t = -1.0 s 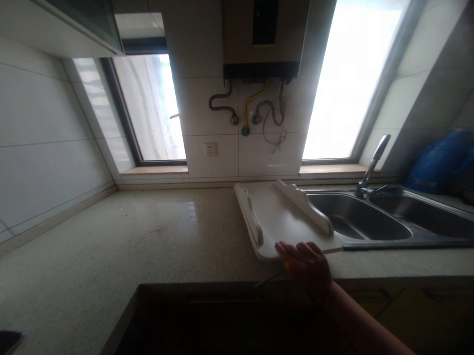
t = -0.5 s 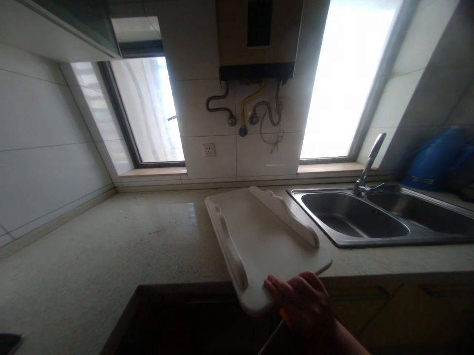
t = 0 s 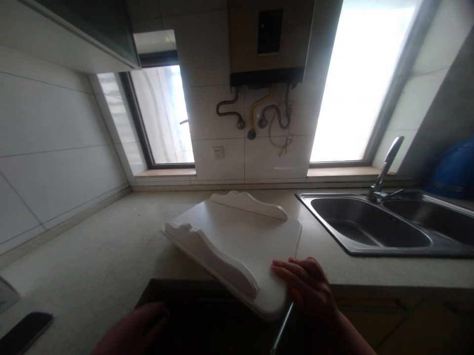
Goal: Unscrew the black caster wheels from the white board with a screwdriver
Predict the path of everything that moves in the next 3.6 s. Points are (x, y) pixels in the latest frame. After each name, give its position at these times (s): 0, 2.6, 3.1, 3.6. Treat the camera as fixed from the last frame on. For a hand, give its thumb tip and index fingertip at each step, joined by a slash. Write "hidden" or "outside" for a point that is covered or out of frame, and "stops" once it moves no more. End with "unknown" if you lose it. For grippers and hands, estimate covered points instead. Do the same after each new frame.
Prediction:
white board with caster wheels: (238, 243) (239, 210) stops
orange and black screwdriver: (293, 300) (326, 215) (320, 225) (312, 228)
left hand: (160, 311)/(166, 312) (179, 204)/(183, 202) (186, 209)/(188, 209) (179, 217)/(186, 217)
right hand: (290, 280)/(276, 270) (308, 211)/(312, 215) (305, 217)/(307, 219) (300, 219)/(301, 225)

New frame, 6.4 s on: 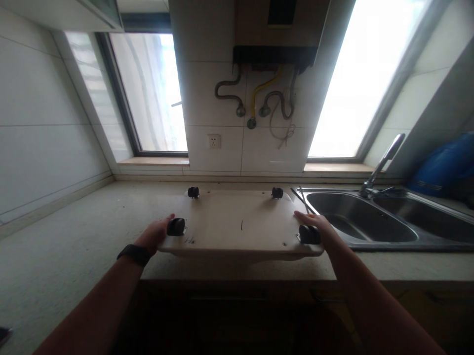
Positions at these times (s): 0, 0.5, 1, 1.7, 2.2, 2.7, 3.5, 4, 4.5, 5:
white board with caster wheels: (238, 222) (239, 222) (236, 225) (241, 238) (238, 226) (232, 221) (227, 221) (232, 218) (234, 215) (242, 217)
orange and black screwdriver: (308, 210) (308, 211) (309, 219) (319, 253) (272, 272) (286, 267) (308, 241) (315, 228) (322, 240) (328, 250)
left hand: (180, 217)/(180, 221) (179, 216)/(179, 221) (160, 220)/(160, 212) (214, 270)/(205, 241) (204, 219)/(197, 205) (206, 261)/(209, 230) (201, 263)/(202, 231) (214, 274)/(205, 222) (211, 264)/(202, 220) (214, 273)/(206, 224)
right hand: (294, 214)/(300, 222) (295, 214)/(298, 221) (295, 222)/(293, 230) (300, 248)/(295, 259) (260, 264)/(255, 273) (279, 270)/(285, 257) (309, 254)/(304, 229) (340, 222)/(310, 221) unknown

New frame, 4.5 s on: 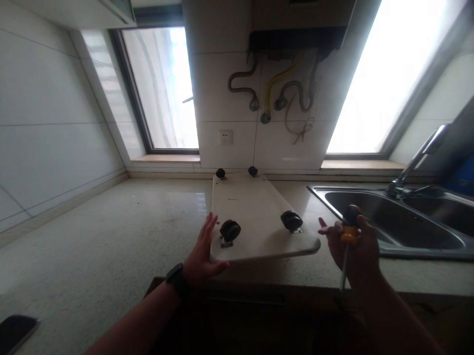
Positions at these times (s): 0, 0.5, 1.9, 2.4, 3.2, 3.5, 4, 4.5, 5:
white board with caster wheels: (253, 214) (262, 217) (274, 225) (273, 226) (273, 231) stops
orange and black screwdriver: (361, 246) (364, 257) (260, 205) (249, 212) (246, 204) (247, 203) (245, 209) (240, 210) (239, 210)
left hand: (230, 266)/(218, 219) (233, 276)/(223, 223) (242, 234)/(248, 222) (241, 237)/(249, 232) (243, 240)/(248, 232) (244, 240)/(249, 233) (249, 237)/(249, 235) (247, 236)/(243, 232) (248, 233)/(237, 234)

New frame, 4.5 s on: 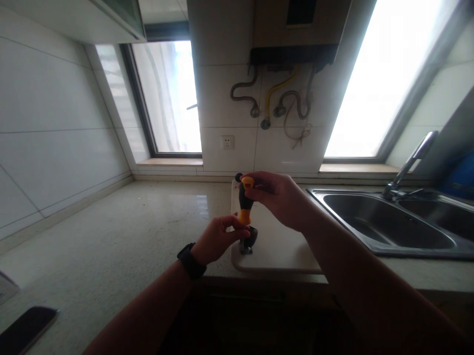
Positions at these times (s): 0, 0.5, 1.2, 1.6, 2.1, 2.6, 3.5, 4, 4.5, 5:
left hand: (250, 234)/(246, 231) (251, 231)/(240, 232) (249, 229)/(254, 228) (252, 231)/(248, 229) (252, 231)/(242, 226) (250, 230)/(249, 228) (248, 232)/(255, 225) (253, 232)/(247, 232) (252, 234)/(248, 225) (249, 231)/(245, 228)
right hand: (241, 193)/(241, 183) (239, 197)/(239, 179) (244, 203)/(245, 182) (234, 199)/(242, 184) (239, 199)/(237, 182) (236, 197)/(236, 178) (243, 200)/(241, 172) (236, 200)/(240, 168) (234, 199)/(237, 173) (235, 196)/(235, 177)

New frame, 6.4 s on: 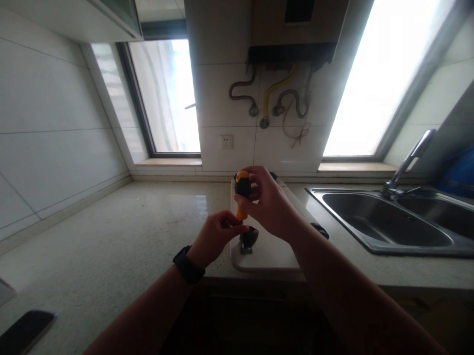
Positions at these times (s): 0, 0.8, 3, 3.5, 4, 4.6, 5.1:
orange and black screwdriver: (242, 204) (266, 190) (321, 221) (296, 222) (279, 219) (266, 214) (256, 210)
small screw: hidden (238, 226) (168, 205) (173, 220) stops
left hand: (249, 229)/(240, 226) (239, 220)/(239, 221) (172, 204)/(176, 203) (250, 234)/(257, 235) (249, 240)/(259, 231) (252, 240)/(260, 232) (253, 233)/(261, 231)
right hand: (235, 199)/(241, 176) (269, 175)/(281, 162) (336, 209)/(354, 204) (307, 211)/(326, 195) (281, 215)/(298, 190) (258, 211)/(275, 187) (244, 210)/(258, 183)

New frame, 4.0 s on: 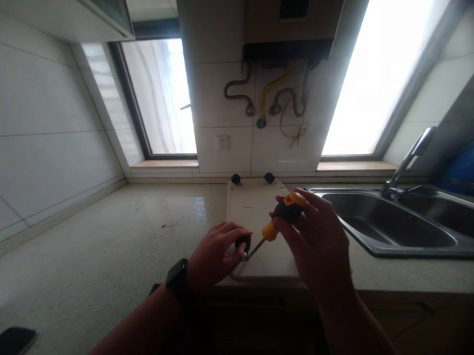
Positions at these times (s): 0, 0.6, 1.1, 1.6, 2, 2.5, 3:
orange and black screwdriver: (274, 226) (260, 220) (250, 216) (250, 219) (250, 217) stops
left hand: (244, 246)/(255, 237) (247, 247)/(255, 238) (249, 239)/(256, 237) (253, 241)/(256, 241) (254, 238)/(253, 238) (227, 221)/(230, 215) (228, 238)/(239, 248)
right hand: (276, 222)/(295, 193) (252, 217)/(271, 190) (237, 216)/(252, 187) (245, 216)/(248, 189) (246, 203)/(244, 185) (244, 205)/(244, 180) (237, 208)/(244, 183)

